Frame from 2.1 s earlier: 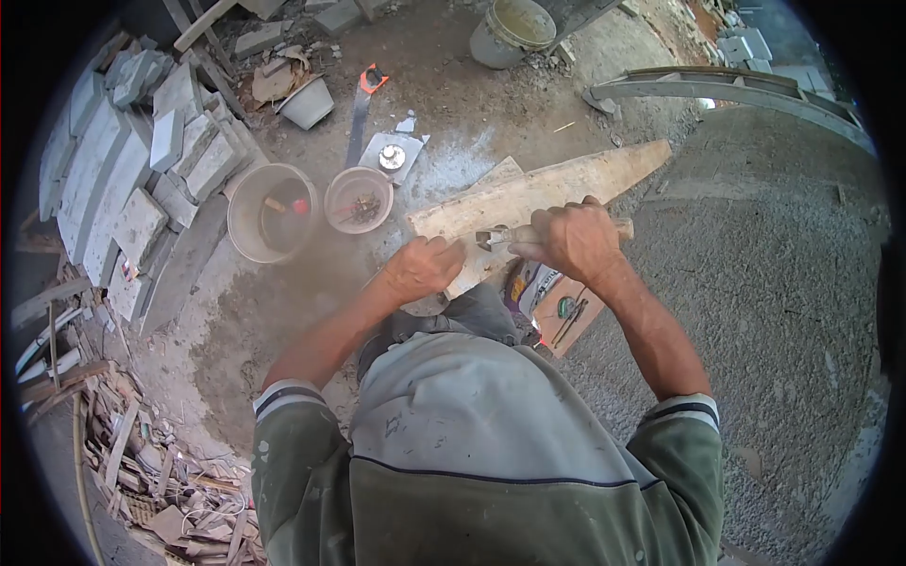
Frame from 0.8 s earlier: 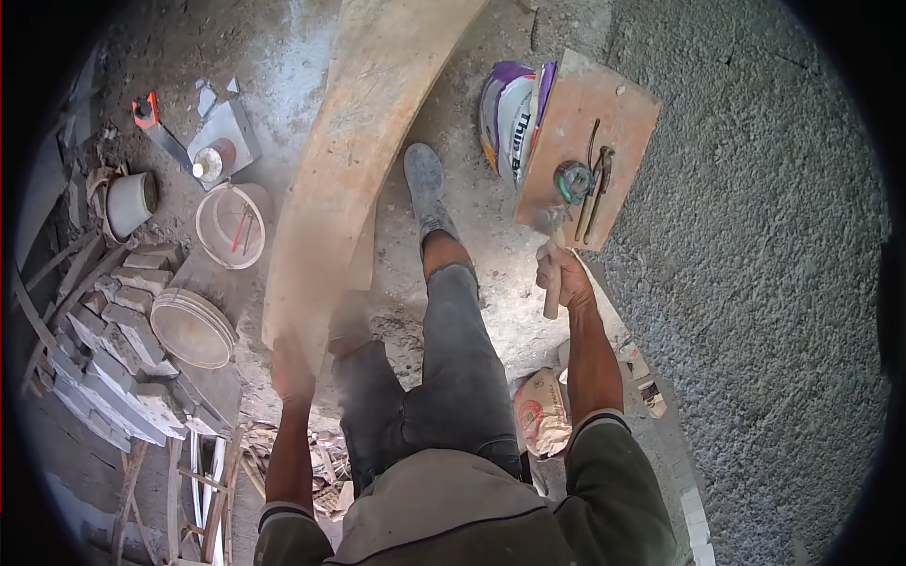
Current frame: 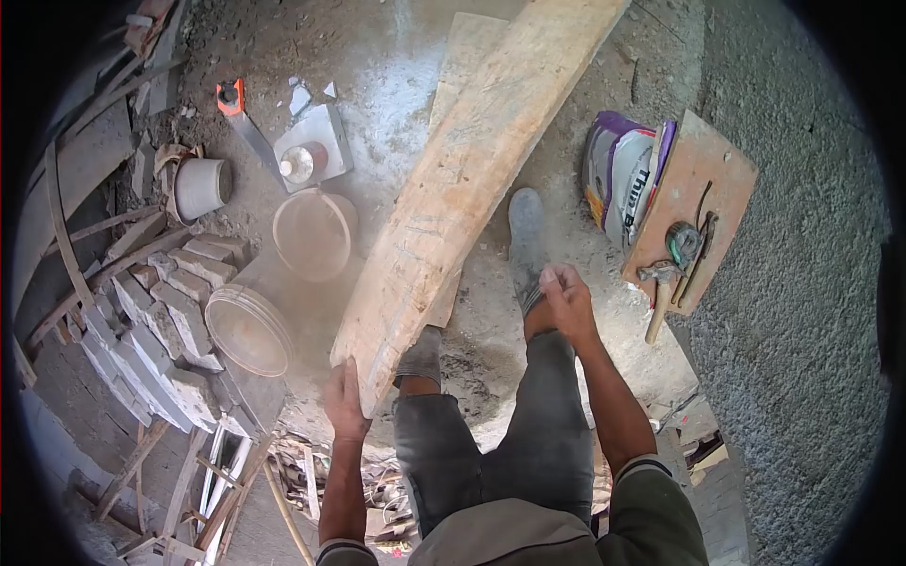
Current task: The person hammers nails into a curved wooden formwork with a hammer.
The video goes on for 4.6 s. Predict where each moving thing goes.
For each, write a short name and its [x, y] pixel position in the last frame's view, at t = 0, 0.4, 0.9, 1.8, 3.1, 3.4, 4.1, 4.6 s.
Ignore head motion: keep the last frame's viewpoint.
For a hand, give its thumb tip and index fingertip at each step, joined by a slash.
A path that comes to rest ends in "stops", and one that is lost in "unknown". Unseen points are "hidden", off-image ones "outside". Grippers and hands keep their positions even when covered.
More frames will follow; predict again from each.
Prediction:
long curved wooden board: [470, 170] [486, 183] [439, 175] [443, 184] [468, 180] [481, 171] [459, 182] [428, 206]
shorter pale curved plywood board: [460, 78] [460, 78] [460, 78] [460, 78] hidden hidden [403, 305] [422, 308]
left hand: [368, 383]/[348, 357] [404, 347]/[403, 320] [371, 327]/[357, 302] [373, 314]/[358, 286] [398, 310]/[384, 286] [410, 304]/[401, 283] [401, 316]/[388, 307] [419, 311]/[409, 308]
right hand: [543, 275]/[545, 268] [478, 213]/[478, 213] [467, 193]/[457, 189] [455, 199]/[457, 190] [482, 175]/[473, 172] [492, 179]/[487, 177] [457, 179]/[478, 183] [437, 200]/[447, 202]

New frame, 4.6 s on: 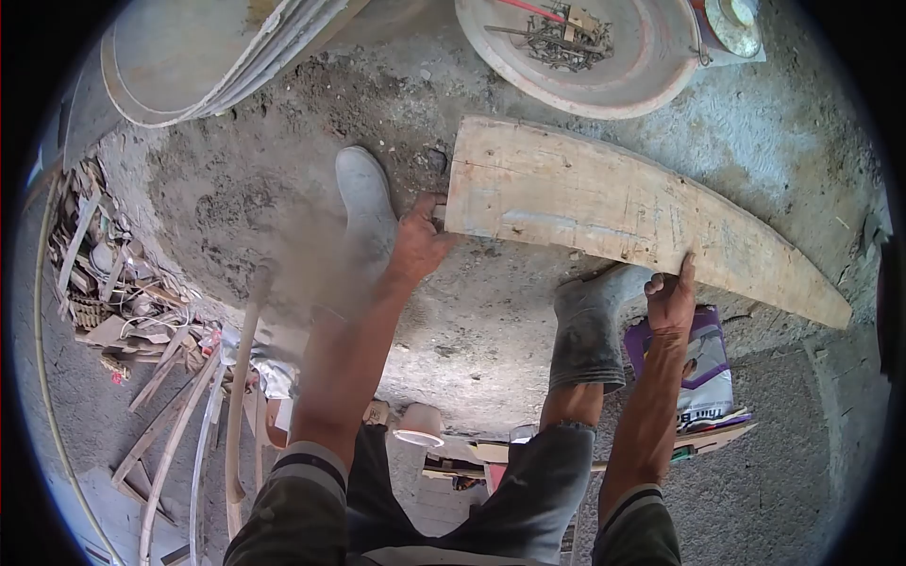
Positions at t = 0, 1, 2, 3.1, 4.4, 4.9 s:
long curved wooden board: [658, 215] [656, 230] [685, 225] [712, 250] [662, 188] [625, 134]
shorter pale curved plywood board: [440, 214] [774, 319] [708, 291] hidden [690, 240] [690, 240]
left hand: [458, 232]/[449, 210] [427, 168]/[448, 185] [437, 140]/[405, 152] [439, 148]/[414, 153] [438, 163]/[425, 168] [432, 174]/[398, 176]
right hand: [693, 255]/[673, 246] [673, 258]/[649, 265] [743, 294]/[741, 308] [759, 305]/[756, 297] [743, 256]/[736, 254] [666, 413]/[663, 414]

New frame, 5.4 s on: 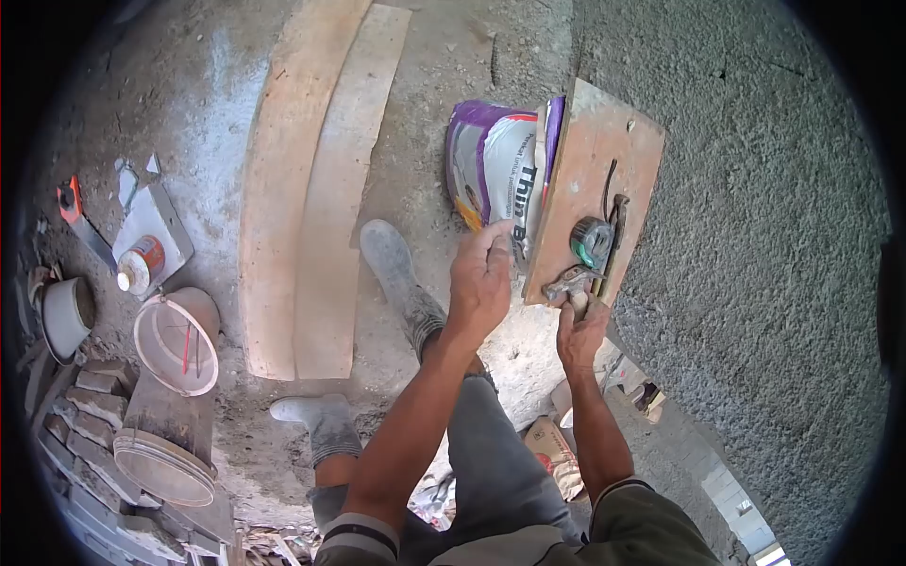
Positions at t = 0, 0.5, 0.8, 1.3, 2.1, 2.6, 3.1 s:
claw hammer with wooden handle: [578, 299] [577, 316] [584, 301] [525, 283] [247, 274] [318, 307] hidden
long curved wooden board: [287, 156] [287, 156] [287, 156] [287, 156] [308, 235] [305, 229] [313, 246]
small metal nail: hidden [628, 206] [405, 284] [337, 390] hidden hidden hidden
left hand: [501, 244]/[507, 225] [615, 211]/[626, 185] [421, 278]/[408, 262] [321, 394]/[324, 392] [300, 378]/[303, 383] [249, 377]/[265, 379] [249, 382]/[269, 373]
right hand: [567, 305]/[584, 295] [575, 313]/[587, 306] [580, 304]/[597, 292] [470, 287]/[468, 275] [236, 305]/[241, 284] [300, 332]/[301, 324] [303, 323]/[296, 311]

